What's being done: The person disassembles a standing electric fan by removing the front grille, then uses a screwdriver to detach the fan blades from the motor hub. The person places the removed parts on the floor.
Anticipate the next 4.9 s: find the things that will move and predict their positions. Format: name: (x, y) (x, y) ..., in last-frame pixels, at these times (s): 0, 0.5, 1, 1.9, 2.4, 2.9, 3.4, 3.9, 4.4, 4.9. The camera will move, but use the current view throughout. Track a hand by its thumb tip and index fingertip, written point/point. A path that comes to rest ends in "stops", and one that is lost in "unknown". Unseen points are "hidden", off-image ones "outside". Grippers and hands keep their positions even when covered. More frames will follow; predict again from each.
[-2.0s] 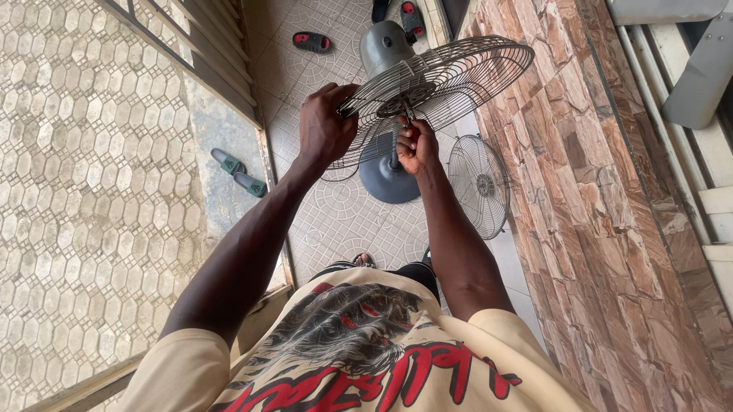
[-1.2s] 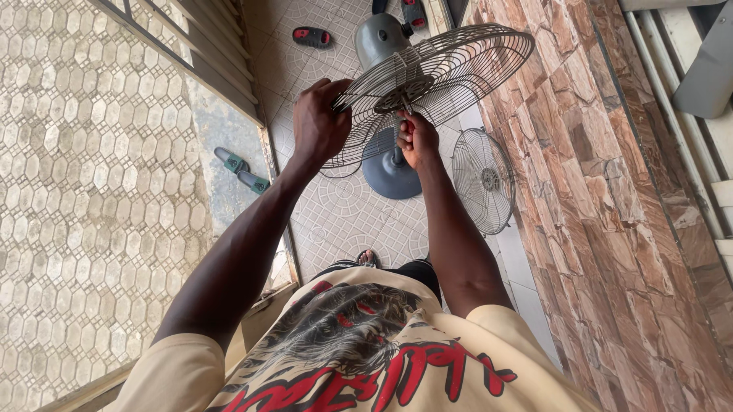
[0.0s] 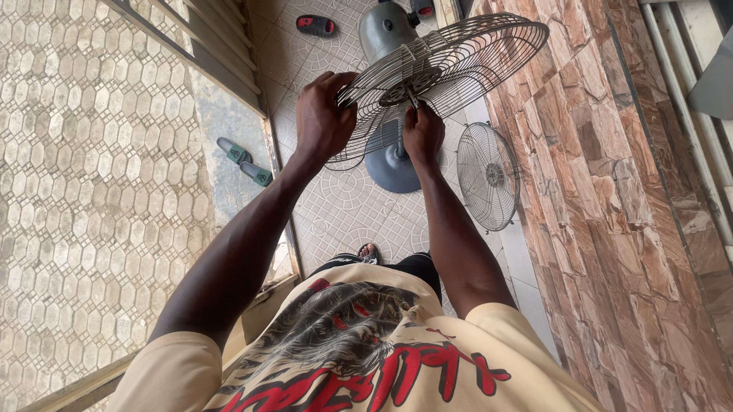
red-handled screwdriver: (415, 109) (410, 101) (408, 73) (410, 91) (417, 130) (414, 146) (399, 154) (400, 160) (399, 157) (394, 153)
grey standing fan with wire rear grille: (409, 84) (407, 73) (407, 36) (410, 63) (409, 102) (399, 121) (389, 119) (390, 121) (382, 126) (381, 123)
left hand: (343, 107)/(358, 79) (334, 86)/(346, 57) (334, 8)/outside (341, 52)/(348, 29) (399, 160)/(401, 159) (397, 139)/(400, 144) (393, 138)/(398, 142) (395, 135)/(396, 141) (385, 130)/(385, 137) (382, 130)/(386, 135)
right hand: (408, 111)/(409, 117) (403, 101)/(403, 103) (408, 77)/(402, 72) (408, 97)/(407, 93) (417, 120)/(412, 121) (403, 145)/(414, 133) (405, 152)/(400, 155) (409, 152)/(399, 154) (411, 156)/(407, 153) (396, 158)/(404, 154)

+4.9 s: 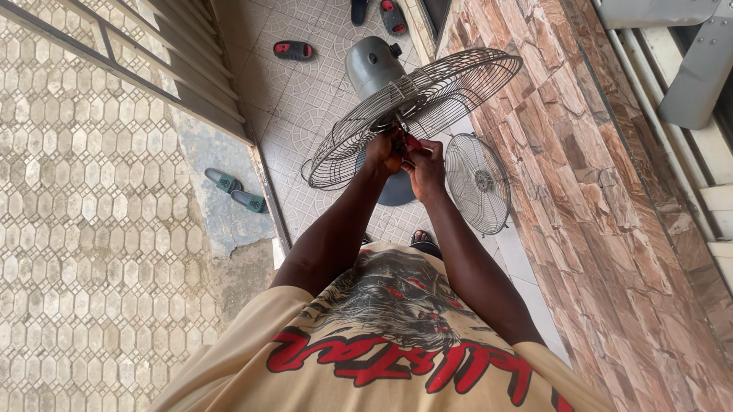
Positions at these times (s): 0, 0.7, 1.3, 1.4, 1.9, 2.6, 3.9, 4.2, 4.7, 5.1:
red-handled screwdriver: (410, 142) (412, 141) (414, 144) (412, 142) (413, 145) (410, 145) (406, 144) (402, 144) (395, 142) (395, 146)
left hand: (396, 119)/(401, 124) (402, 123)/(402, 125) (401, 123)/(398, 128) (401, 122)/(398, 127) (402, 118)/(400, 125) (398, 118)/(399, 123) (395, 120)/(393, 125) (389, 121)/(386, 129) stops
right hand: (413, 147)/(420, 142) (415, 146)/(423, 140) (420, 149)/(413, 145) (413, 154)/(417, 147) (428, 144)/(414, 151) (420, 144)/(411, 144) (421, 143)/(408, 149) (401, 153)/(409, 145) (399, 140)/(405, 133) (402, 137)/(395, 142)

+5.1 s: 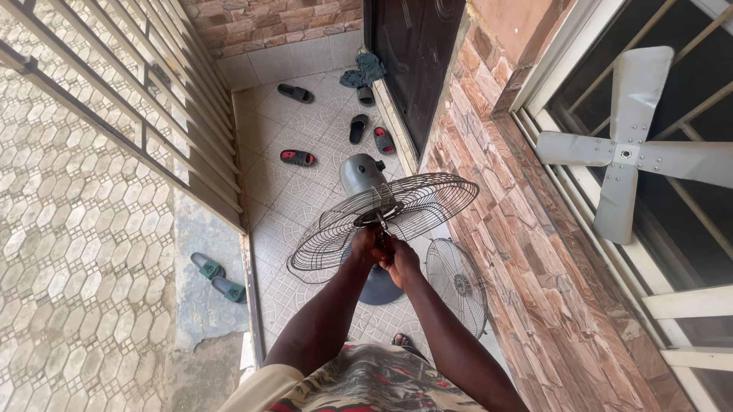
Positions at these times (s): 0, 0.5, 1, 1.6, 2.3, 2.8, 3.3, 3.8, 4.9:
red-handled screwdriver: (386, 243) (386, 241) (386, 243) (389, 244) (420, 197) (419, 193) (427, 197) (439, 210) (450, 261)
grey standing fan with wire rear grille: (378, 212) (376, 212) (374, 217) (371, 220) (367, 216) (367, 214) (365, 218) (368, 225) (372, 235)
left hand: (379, 219)/(379, 225) (377, 218)/(375, 227) (371, 224)/(373, 230) (371, 225)/(371, 231) (370, 230)/(373, 226) (369, 226)/(373, 224) (363, 234)/(371, 234) (354, 239)/(365, 240) (376, 267)/(386, 265)
right hand: (393, 236)/(386, 240) (388, 238)/(394, 236) (387, 239)/(391, 237) (392, 243)/(393, 238) (395, 184)/(408, 181) (398, 181)/(410, 182) (406, 186)/(414, 185) (417, 202)/(423, 195) (443, 256)/(444, 258)

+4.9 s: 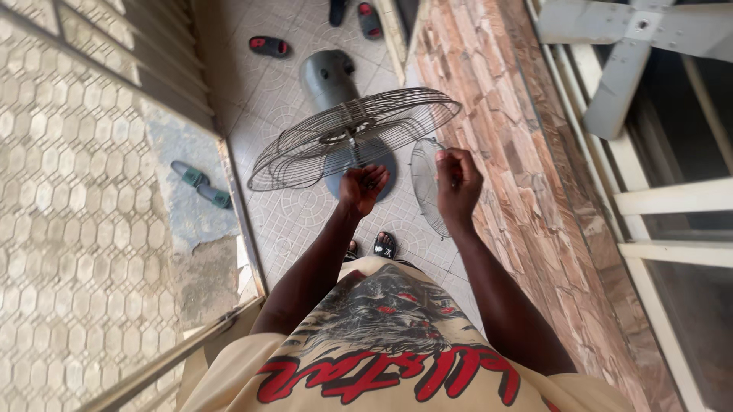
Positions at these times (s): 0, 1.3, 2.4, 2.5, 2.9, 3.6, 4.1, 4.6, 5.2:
red-handled screwdriver: (448, 160) (725, 174) (725, 165) (723, 166) (715, 164) (716, 152) (716, 152) hidden hidden
left hand: (363, 170)/(374, 167) (608, 130)/(607, 136) (605, 134)/(608, 137) (604, 136)/(611, 134) (605, 140)/(619, 134) (495, 196)/(497, 185) (339, 229)/(342, 228) (176, 54)/(215, 45) outside
right hand: (440, 155)/(441, 157) (612, 171)/(626, 161) (612, 170)/(624, 157) (612, 169)/(622, 155) (606, 167)/(626, 152) (625, 173)/(656, 155) (500, 187)/(512, 164) (307, 32)/(291, 13) outside

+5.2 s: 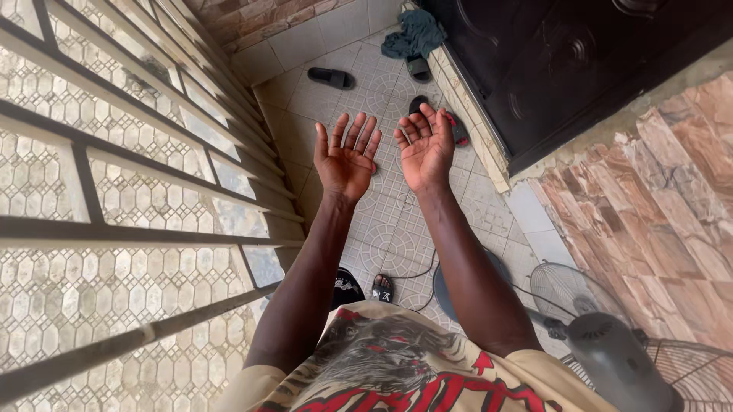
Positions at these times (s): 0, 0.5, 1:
left hand: (317, 127)/(347, 117) (316, 86)/(342, 70) (310, 100)/(329, 63)
right hand: (446, 111)/(424, 106) (454, 30)/(427, 29) outside

